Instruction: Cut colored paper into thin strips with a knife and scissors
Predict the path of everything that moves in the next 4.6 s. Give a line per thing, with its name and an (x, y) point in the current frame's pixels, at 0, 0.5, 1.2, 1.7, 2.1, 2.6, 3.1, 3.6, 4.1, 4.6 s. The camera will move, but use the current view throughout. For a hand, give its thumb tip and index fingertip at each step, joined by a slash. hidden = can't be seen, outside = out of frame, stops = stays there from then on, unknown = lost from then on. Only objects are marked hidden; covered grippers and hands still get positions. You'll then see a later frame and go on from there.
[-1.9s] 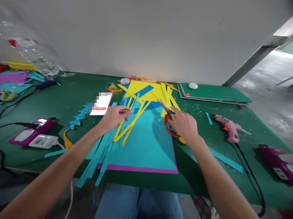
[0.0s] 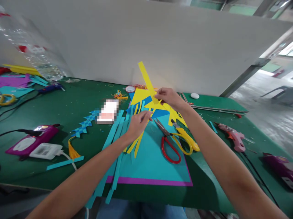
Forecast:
long yellow paper strip: (149, 85) (136, 110) (135, 111) (139, 110) (140, 105) (138, 105) (138, 106) (137, 103) (135, 101) (133, 101)
left hand: (151, 113)/(154, 118) (151, 111)/(155, 115) (160, 122)/(158, 119) (159, 119)/(158, 118) (157, 115)/(155, 117) (147, 106)/(146, 111) (159, 118)/(158, 112) (158, 118)/(157, 114) stops
right hand: (154, 96)/(155, 97) (156, 128)/(155, 117) (165, 125)/(158, 122) (162, 126)/(161, 126) (159, 128)/(158, 126) (158, 128)/(159, 125) (163, 123)/(164, 125) (161, 124)/(161, 119) (159, 125)/(160, 126) (160, 124)/(162, 128)

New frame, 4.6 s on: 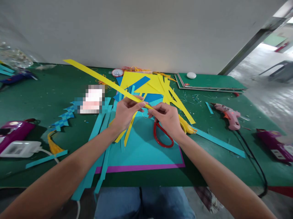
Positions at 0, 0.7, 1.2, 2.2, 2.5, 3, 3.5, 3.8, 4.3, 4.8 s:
long yellow paper strip: (111, 84) (108, 81) (110, 75) (120, 73) (120, 78) (113, 70) (124, 76) (124, 79) (122, 75) (129, 85)
left hand: (146, 103)/(143, 99) (146, 103)/(144, 100) (146, 104)/(144, 101) (146, 102)/(145, 99) (143, 100)/(141, 101) (144, 101)/(142, 105) (145, 102)/(144, 102) (144, 101)/(142, 105) (147, 104)/(143, 110) (145, 99)/(143, 103)
right hand: (148, 110)/(151, 113) (148, 111)/(153, 115) (146, 111)/(153, 116) (151, 107)/(155, 113) (149, 109)/(155, 114) (149, 111)/(154, 115) (151, 113)/(154, 117) stops

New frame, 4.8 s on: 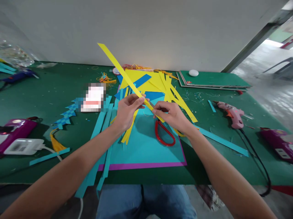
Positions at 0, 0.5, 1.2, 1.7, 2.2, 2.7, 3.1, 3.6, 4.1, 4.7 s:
long yellow paper strip: (130, 83) (130, 86) (135, 91) (135, 94) (139, 98) (142, 101) (142, 103) (146, 107) (147, 110) (147, 109)
left hand: (146, 97)/(144, 101) (144, 97)/(142, 104) (146, 98)/(147, 103) (144, 97)/(141, 104) (148, 101)/(143, 109) (144, 95)/(145, 100) (144, 97)/(142, 105) (143, 95)/(145, 100) (142, 96)/(143, 104) (142, 94)/(143, 100)
right hand: (153, 111)/(156, 117) (152, 113)/(155, 118) (151, 112)/(154, 118) (151, 113)/(155, 119) (149, 113)/(153, 119) (152, 114)/(155, 120) (150, 115)/(154, 122) (151, 113)/(154, 119) (150, 114)/(154, 122) (149, 114)/(153, 122)

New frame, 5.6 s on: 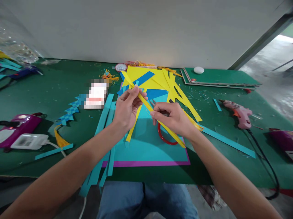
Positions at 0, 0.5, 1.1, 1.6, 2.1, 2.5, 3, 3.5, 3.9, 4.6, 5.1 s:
long yellow paper strip: (152, 111) (155, 115) (157, 120) (159, 121) (166, 122) (167, 127) (172, 135) (172, 131) (145, 150) (153, 155) (158, 159)
left hand: (139, 85)/(140, 94) (138, 86)/(138, 92) (137, 86)/(135, 92) (135, 84)/(141, 90) (144, 89)/(146, 94) (145, 92)/(147, 98) (150, 95)/(156, 99) (154, 98)/(154, 104) (159, 107)/(156, 114) (162, 114)/(155, 119) (162, 116)/(163, 116)
right hand: (151, 113)/(157, 122) (153, 116)/(160, 123) (156, 120)/(165, 122) (150, 117)/(159, 122) (153, 112)/(157, 117) (150, 111)/(154, 119) (153, 104)/(154, 116) (155, 104)/(161, 112) (158, 104)/(159, 109) (157, 110)/(160, 112) (156, 111)/(160, 113)

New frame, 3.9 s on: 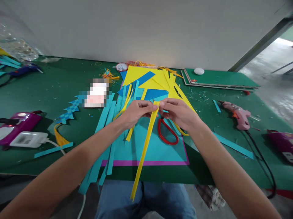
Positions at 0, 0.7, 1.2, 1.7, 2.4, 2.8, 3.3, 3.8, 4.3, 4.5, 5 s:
long yellow paper strip: (145, 149) (153, 155) (158, 159) (161, 156) (165, 152) (160, 154) (156, 144) (156, 148) (147, 149) (147, 143) (145, 140)
left hand: (160, 107)/(156, 114) (162, 114)/(155, 119) (162, 116)/(163, 116) (164, 119)/(161, 118) (167, 118)/(167, 122) (169, 119)/(165, 122) (170, 120)/(169, 129) (167, 111)/(169, 121) (164, 107)/(166, 117) (163, 108)/(163, 118) (161, 107)/(161, 116)
right hand: (158, 104)/(159, 109) (158, 110)/(161, 112) (157, 111)/(161, 113) (155, 112)/(162, 114) (158, 105)/(162, 108) (157, 106)/(164, 112) (167, 97)/(171, 101) (164, 99)/(168, 106) (167, 95)/(169, 104) (164, 97)/(169, 105) (161, 103)/(166, 110)

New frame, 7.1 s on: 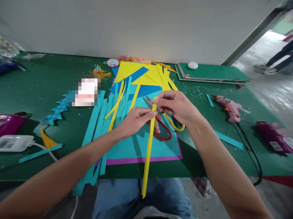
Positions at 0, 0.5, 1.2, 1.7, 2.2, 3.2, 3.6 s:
long yellow paper strip: (150, 147) (146, 150) (152, 146) (153, 149) (154, 143) (155, 135) (153, 129)
left hand: (159, 112)/(159, 126) (157, 110)/(157, 123) (160, 112)/(161, 120) (164, 113)/(161, 123) (163, 116)/(163, 124) (160, 110)/(160, 117) (160, 111)/(160, 119)

